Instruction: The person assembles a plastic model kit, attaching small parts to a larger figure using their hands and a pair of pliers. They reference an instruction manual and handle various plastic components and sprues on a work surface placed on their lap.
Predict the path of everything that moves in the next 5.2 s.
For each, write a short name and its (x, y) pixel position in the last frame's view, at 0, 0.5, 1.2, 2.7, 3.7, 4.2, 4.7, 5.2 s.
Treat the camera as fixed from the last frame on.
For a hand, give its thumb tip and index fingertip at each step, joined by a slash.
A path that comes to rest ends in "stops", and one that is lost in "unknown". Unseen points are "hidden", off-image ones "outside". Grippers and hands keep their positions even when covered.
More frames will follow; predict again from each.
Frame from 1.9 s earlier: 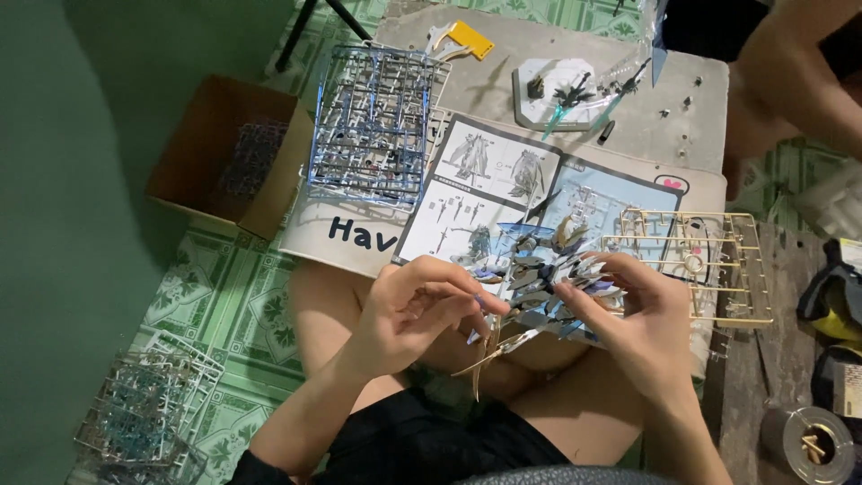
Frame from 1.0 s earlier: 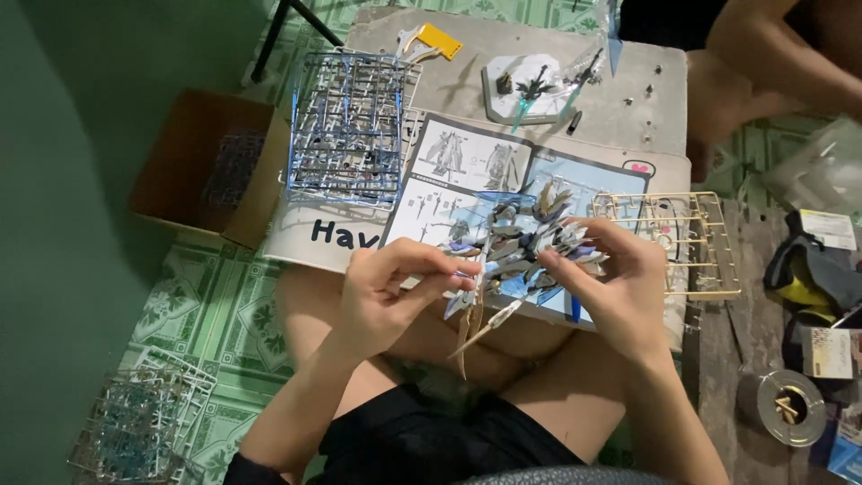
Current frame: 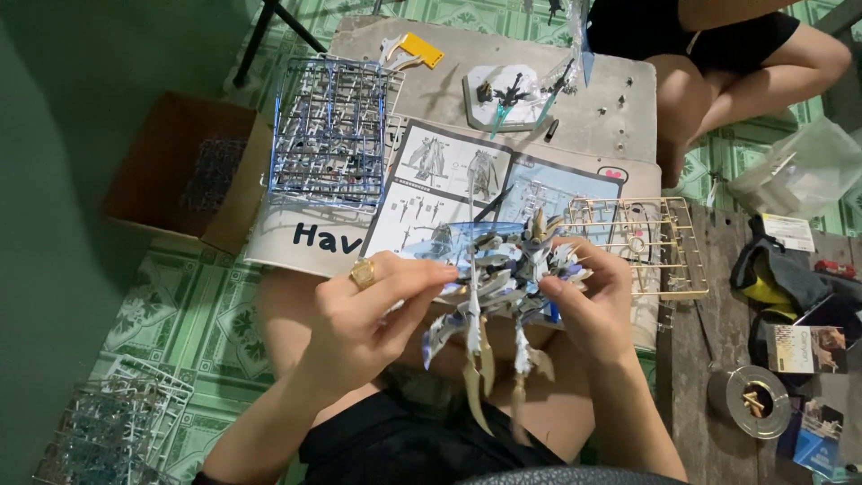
white and blue robot model figure: (509, 273) (507, 287) (500, 276) (471, 250) (440, 236) (423, 215) (425, 202) (424, 205)
left hand: (438, 284)/(454, 279) (441, 324)/(452, 303) (453, 310)/(460, 291) (402, 276)/(400, 265) (368, 257)/(370, 250) (400, 230)/(399, 224) (409, 226)/(406, 219) (409, 223)/(405, 220)
right hand: (536, 286)/(539, 267) (548, 308)/(550, 267) (528, 306)/(536, 263) (507, 258)/(517, 241) (472, 244)/(484, 221) (424, 217)/(442, 195) (418, 218)/(436, 180) (418, 217)/(437, 181)

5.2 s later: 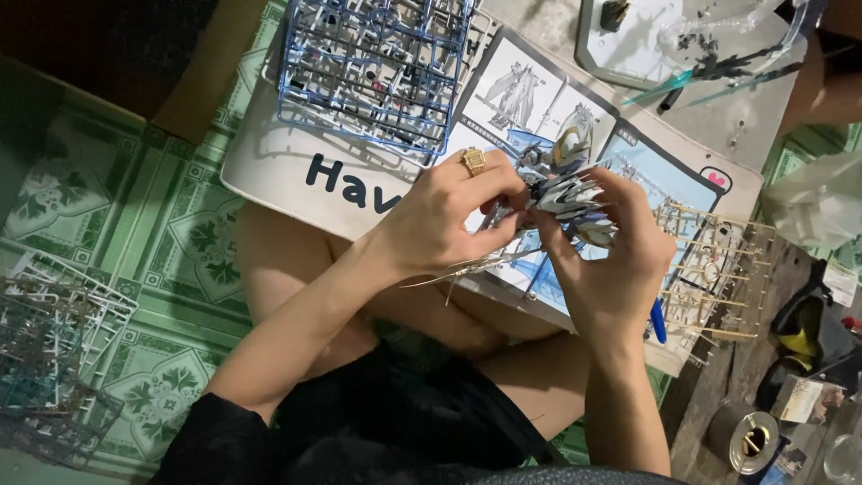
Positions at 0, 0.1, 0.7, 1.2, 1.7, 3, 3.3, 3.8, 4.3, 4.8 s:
left hand: (524, 209)/(524, 207) (522, 209)/(524, 207) (520, 211)/(522, 203) (519, 218)/(526, 207) (518, 224)/(530, 210) (516, 202)/(534, 203) (518, 207)/(531, 201) (519, 216)/(533, 202) (517, 212)/(527, 201) (447, 202)/(458, 184)
right hand: (536, 201)/(587, 165) (537, 200)/(586, 165) (538, 201)/(586, 163) (547, 214)/(593, 167) (551, 221)/(592, 175) (560, 214)/(592, 165) (559, 216)/(592, 167) (557, 214)/(594, 172) (552, 216)/(585, 169) (536, 215)/(582, 161)

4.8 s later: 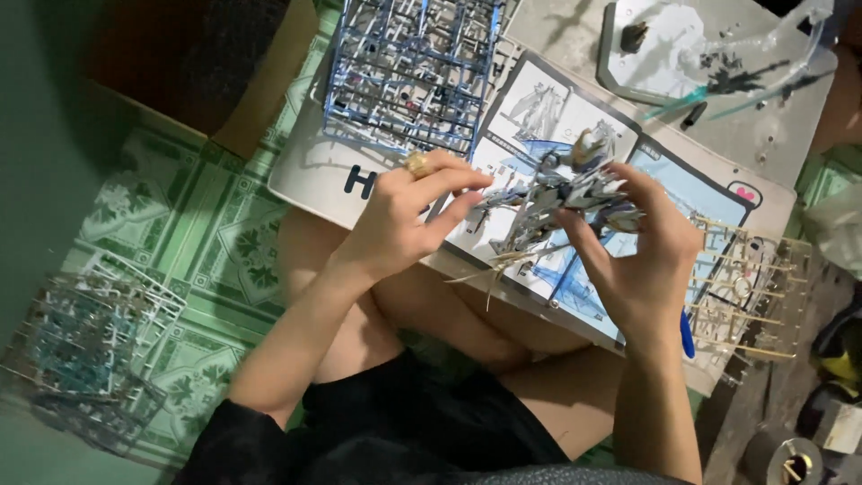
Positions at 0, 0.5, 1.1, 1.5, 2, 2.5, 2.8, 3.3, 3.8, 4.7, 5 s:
white and blue robot model figure: (566, 193) (565, 186) (516, 217) (508, 221) (518, 233) (518, 233) (518, 233) (518, 233) (518, 233) (528, 247) (525, 249)
left hand: (476, 202)/(488, 184) (426, 229)/(430, 204) (428, 249)/(431, 228) (419, 254)/(414, 237) (415, 263)/(408, 251) (470, 379)/(474, 372) (523, 409)/(532, 400) (460, 341)/(464, 325) (544, 292)/(567, 248) (511, 253)/(542, 203) (499, 245)/(534, 218)
right hand: (561, 218)/(606, 166) (568, 214)/(615, 157) (528, 246)/(559, 187) (524, 258)/(570, 189) (546, 296)/(642, 229) (534, 384)/(535, 363) (530, 401)/(528, 390) (599, 307)/(608, 298) (611, 283)/(621, 278) (532, 279)/(564, 253) (529, 282)/(558, 247)

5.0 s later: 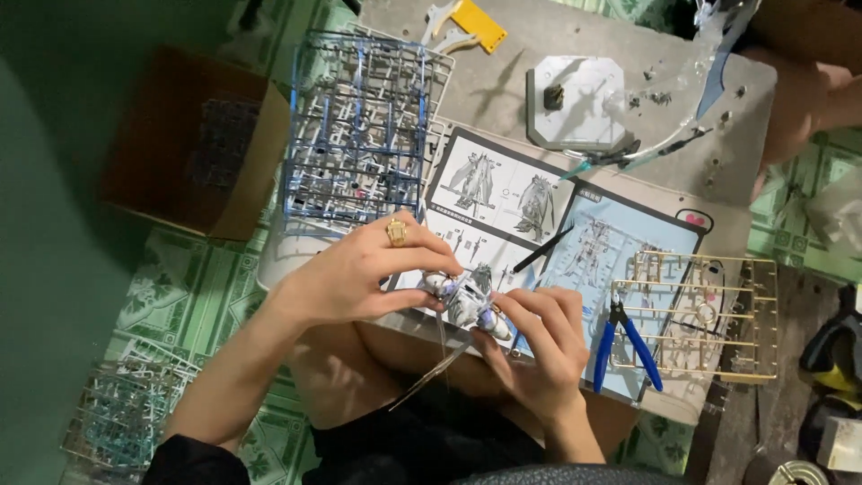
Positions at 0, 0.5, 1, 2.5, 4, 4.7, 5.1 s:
white and blue robot model figure: (466, 300) (461, 311) (459, 316) (480, 328) (485, 324) (475, 339) (473, 335)
left hand: (431, 306)/(455, 278) (425, 312)/(455, 284) (427, 316)/(451, 288) (484, 326)/(488, 310) (486, 338)/(502, 303) (480, 339)/(492, 304) (480, 335)/(493, 298)
right hand: (477, 328)/(494, 296) (466, 327)/(482, 299) (462, 331)/(477, 305) (490, 325)/(484, 291) (569, 321)/(571, 297) (507, 348)/(499, 318) (505, 348)/(497, 317)

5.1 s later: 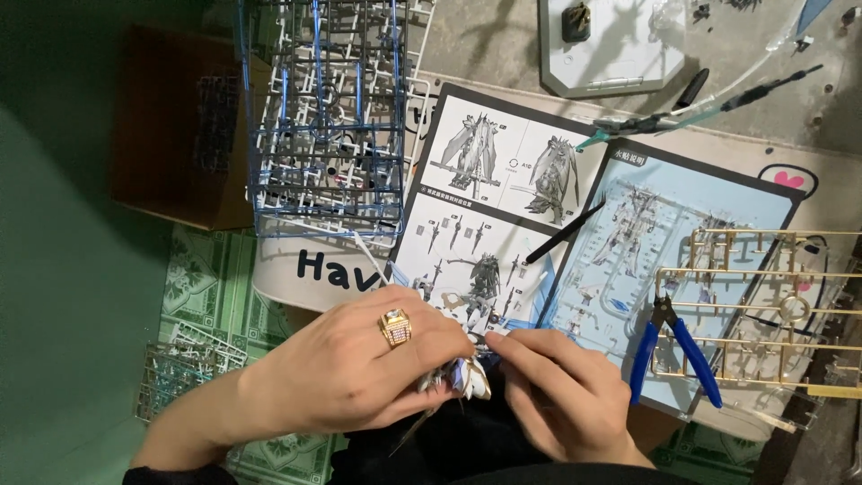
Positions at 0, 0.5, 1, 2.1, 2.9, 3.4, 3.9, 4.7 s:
white and blue robot model figure: (458, 370) (457, 372) (461, 366) (467, 370) (437, 285) (448, 287) (511, 323) (534, 309)
left hand: (452, 388)/(466, 345) (457, 387)/(472, 344) (453, 381)/(475, 336) (458, 383)/(471, 348) (473, 396)/(471, 323) (484, 419)/(481, 337) (473, 470)/(463, 393) (317, 356)/(307, 314)
right hand: (508, 377)/(494, 342) (506, 374)/(492, 346) (508, 369)/(493, 344) (499, 362)/(495, 342) (472, 387)/(487, 363) (464, 382)/(482, 358) (461, 396)/(466, 376) (499, 370)/(494, 350)

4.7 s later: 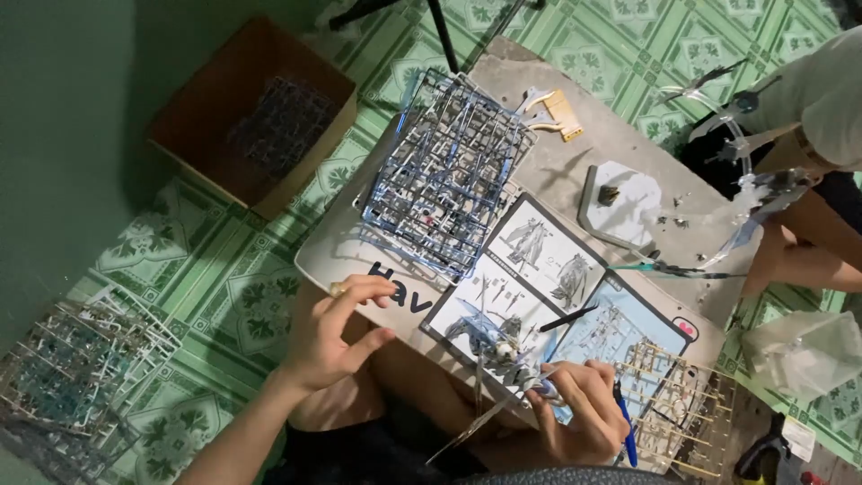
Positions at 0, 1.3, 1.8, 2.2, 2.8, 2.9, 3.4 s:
white and blue robot model figure: (512, 364) (530, 318) (557, 329) stops
left hand: (396, 332)/(393, 293) (327, 318)/(312, 294) (327, 309)/(310, 287) (324, 312)/(311, 287) (337, 317)/(323, 294) stops
right hand: (530, 388)/(545, 367) (551, 342)/(578, 324) (593, 352)/(615, 335) (599, 370)/(628, 334) (719, 255)/(719, 248) (705, 235)/(709, 227) (688, 217)/(691, 212)

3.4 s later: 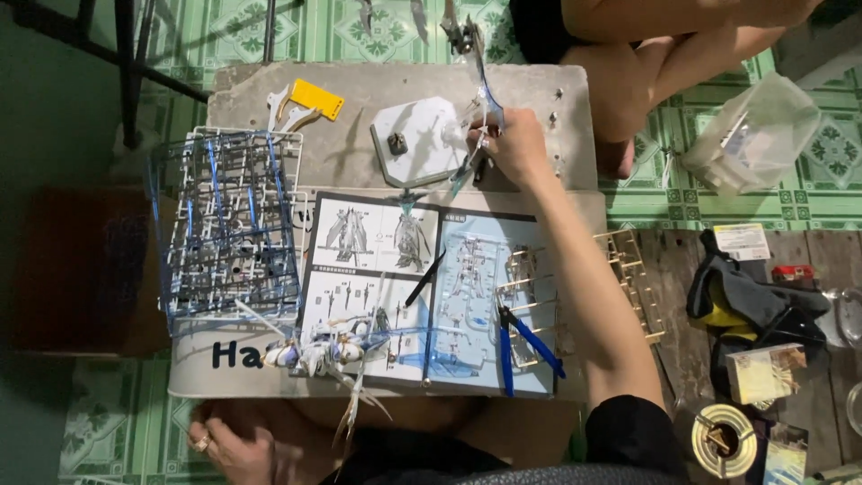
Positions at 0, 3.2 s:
right hand: (476, 138)/(475, 131) (498, 130)/(486, 117)

